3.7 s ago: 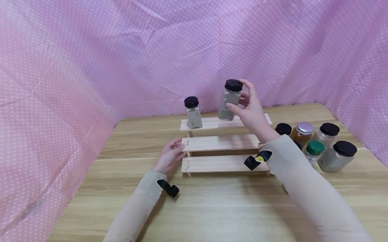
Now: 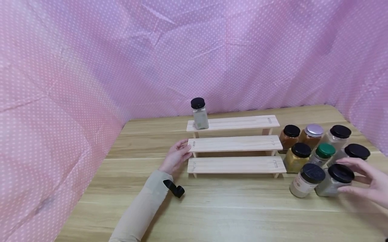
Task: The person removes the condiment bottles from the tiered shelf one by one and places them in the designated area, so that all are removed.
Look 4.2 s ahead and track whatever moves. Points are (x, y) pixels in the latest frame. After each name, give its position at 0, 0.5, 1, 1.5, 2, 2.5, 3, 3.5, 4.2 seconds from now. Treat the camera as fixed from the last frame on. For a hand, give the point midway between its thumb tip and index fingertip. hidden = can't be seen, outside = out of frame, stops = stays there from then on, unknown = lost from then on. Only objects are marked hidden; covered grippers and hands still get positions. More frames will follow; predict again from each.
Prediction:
right hand: (339, 178) (343, 161) (327, 138) (281, 121) (234, 114) (224, 112) (216, 109) (208, 109) (199, 107)

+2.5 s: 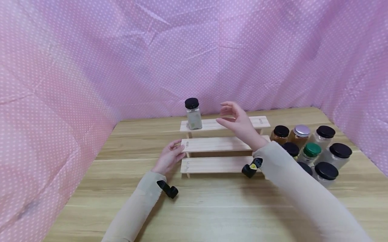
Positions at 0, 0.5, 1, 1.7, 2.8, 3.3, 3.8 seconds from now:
right hand: (218, 112) (209, 109) (202, 109) (193, 107) (193, 107) (197, 110) unknown

